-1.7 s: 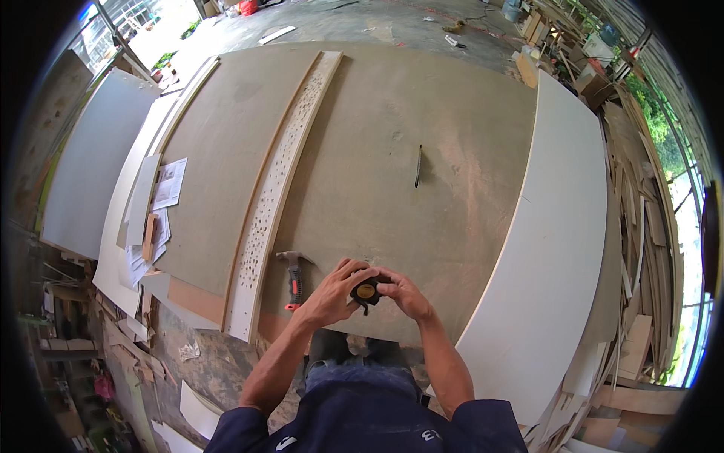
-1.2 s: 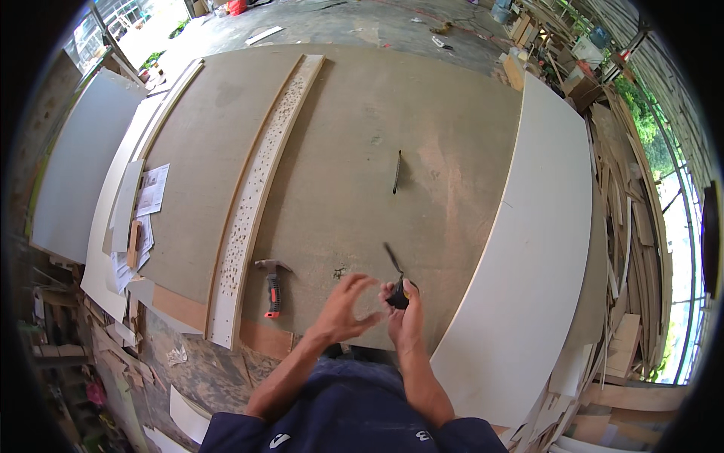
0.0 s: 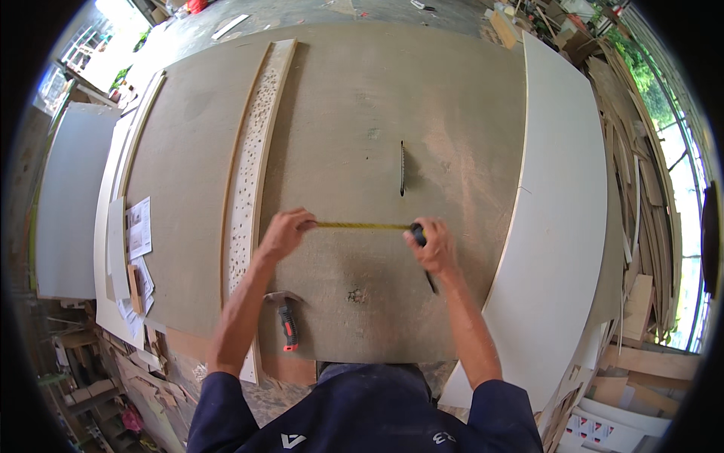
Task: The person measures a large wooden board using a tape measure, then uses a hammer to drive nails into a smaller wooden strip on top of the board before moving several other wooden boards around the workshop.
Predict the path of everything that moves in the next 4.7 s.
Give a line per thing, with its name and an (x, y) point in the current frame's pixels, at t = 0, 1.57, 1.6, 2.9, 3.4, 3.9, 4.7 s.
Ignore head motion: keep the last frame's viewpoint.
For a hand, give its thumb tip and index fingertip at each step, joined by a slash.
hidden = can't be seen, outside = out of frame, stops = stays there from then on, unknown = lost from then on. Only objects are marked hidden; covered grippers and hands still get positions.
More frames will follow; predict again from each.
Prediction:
black and yellow tape measure: (417, 234) (468, 188) (468, 188) (464, 185) stops
long white wooden strip with nail holes: (249, 181) (239, 179) (240, 179) (233, 179) stops
left hand: (313, 224)/(312, 221) (256, 332)/(227, 299) (256, 331)/(228, 298) (248, 329)/(226, 296) stops
right hand: (409, 235)/(420, 223) (460, 190)/(460, 186) (461, 190)/(461, 186) (456, 187)/(456, 183) stops

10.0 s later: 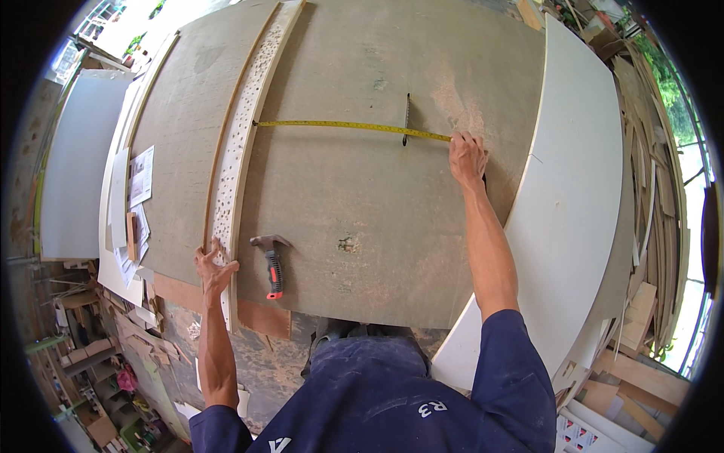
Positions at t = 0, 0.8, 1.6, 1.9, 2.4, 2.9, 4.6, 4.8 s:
black and yellow tape measure: (462, 142) (464, 154) (183, 242) (176, 255) stops
claw hammer with red and black handle: (274, 265) (274, 265) (274, 265) (274, 265) (291, 262) (252, 270) (232, 271) (230, 273)
long white wooden strip with nail holes: (238, 138) (238, 146) (235, 157) (234, 159) (232, 161) (244, 155) (245, 154) (247, 149)
left hand: (233, 268)/(216, 241) (241, 265)/(221, 238) (257, 259)/(226, 235) (258, 258)/(228, 232) (242, 242)/(223, 218) (250, 183)/(242, 159) stops
right hand: (454, 144)/(456, 139) (460, 153)/(460, 147) (185, 259)/(179, 256) (185, 264)/(174, 251) (286, 276)/(301, 267) (238, 285)/(256, 278) (234, 282)/(237, 270) (233, 287)/(238, 275)

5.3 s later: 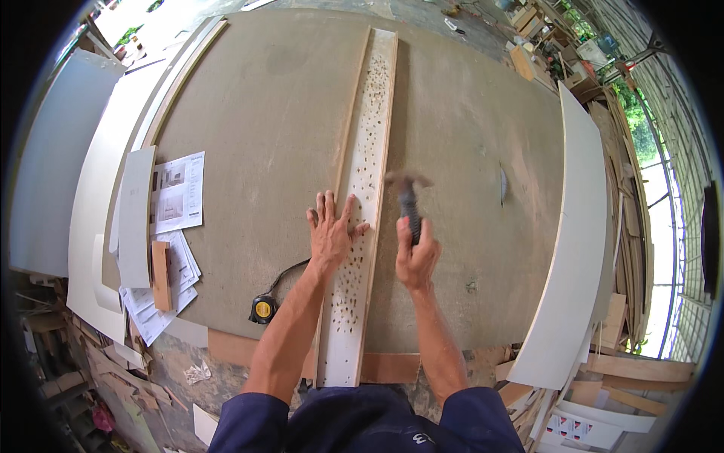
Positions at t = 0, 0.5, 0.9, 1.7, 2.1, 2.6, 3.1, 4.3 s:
claw hammer with red and black handle: (409, 207) (406, 179) (416, 177) (387, 151) (377, 80) (387, 57) (388, 43) (252, 187)
long white wooden strip with nail holes: (362, 181) (360, 180) (362, 179) (362, 173) (363, 160) (368, 152) hidden (362, 158)
right hand: (403, 223)/(409, 228) (394, 198)/(406, 198) (399, 195)/(409, 200) (379, 166)/(389, 175) (372, 92)/(382, 100) (383, 61)/(391, 70) (381, 53)/(392, 58) (259, 208)/(265, 197)

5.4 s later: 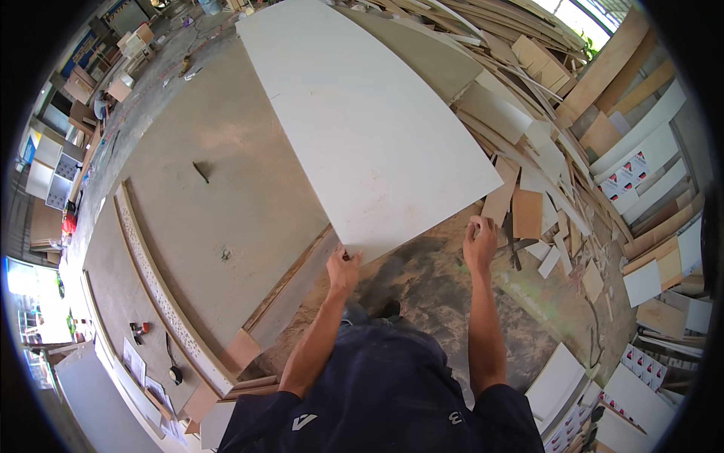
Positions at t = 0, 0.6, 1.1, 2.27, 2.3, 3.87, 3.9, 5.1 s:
large white board: (364, 125) (366, 127) (356, 118) (358, 110) (359, 110) (355, 180) (355, 181) (368, 218)
left hand: (358, 252)/(349, 244) (351, 274)/(335, 263) (341, 281)/(328, 277) (436, 229)/(430, 231) (438, 232)/(432, 234) (471, 275)/(452, 263) (471, 276)/(452, 264) (470, 299)/(451, 282)
right hand: (475, 225)/(475, 221) (480, 166)/(480, 161) (445, 127)/(445, 125) (479, 197)/(480, 196) (480, 200)/(481, 198) (453, 88)/(451, 97) stops

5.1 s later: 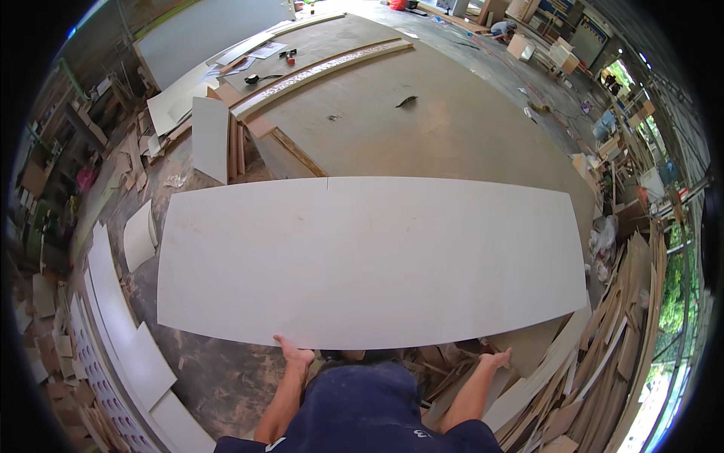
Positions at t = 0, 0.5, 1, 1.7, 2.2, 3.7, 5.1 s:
large white board: (373, 260) (375, 264) (374, 256) (380, 262) (378, 269) (363, 263) (348, 264)
left hand: (273, 332)/(294, 318) (292, 345)/(310, 328) (303, 343)/(317, 325) (296, 345)/(314, 328) (296, 341)/(317, 330) (304, 332)/(329, 327) (317, 331)/(331, 326)
right hand: (512, 348)/(503, 349) (537, 298)/(535, 295) (432, 182)/(436, 182) (473, 239)/(477, 227) (509, 361)/(515, 376) (508, 348)/(499, 351) (429, 190)/(436, 180)

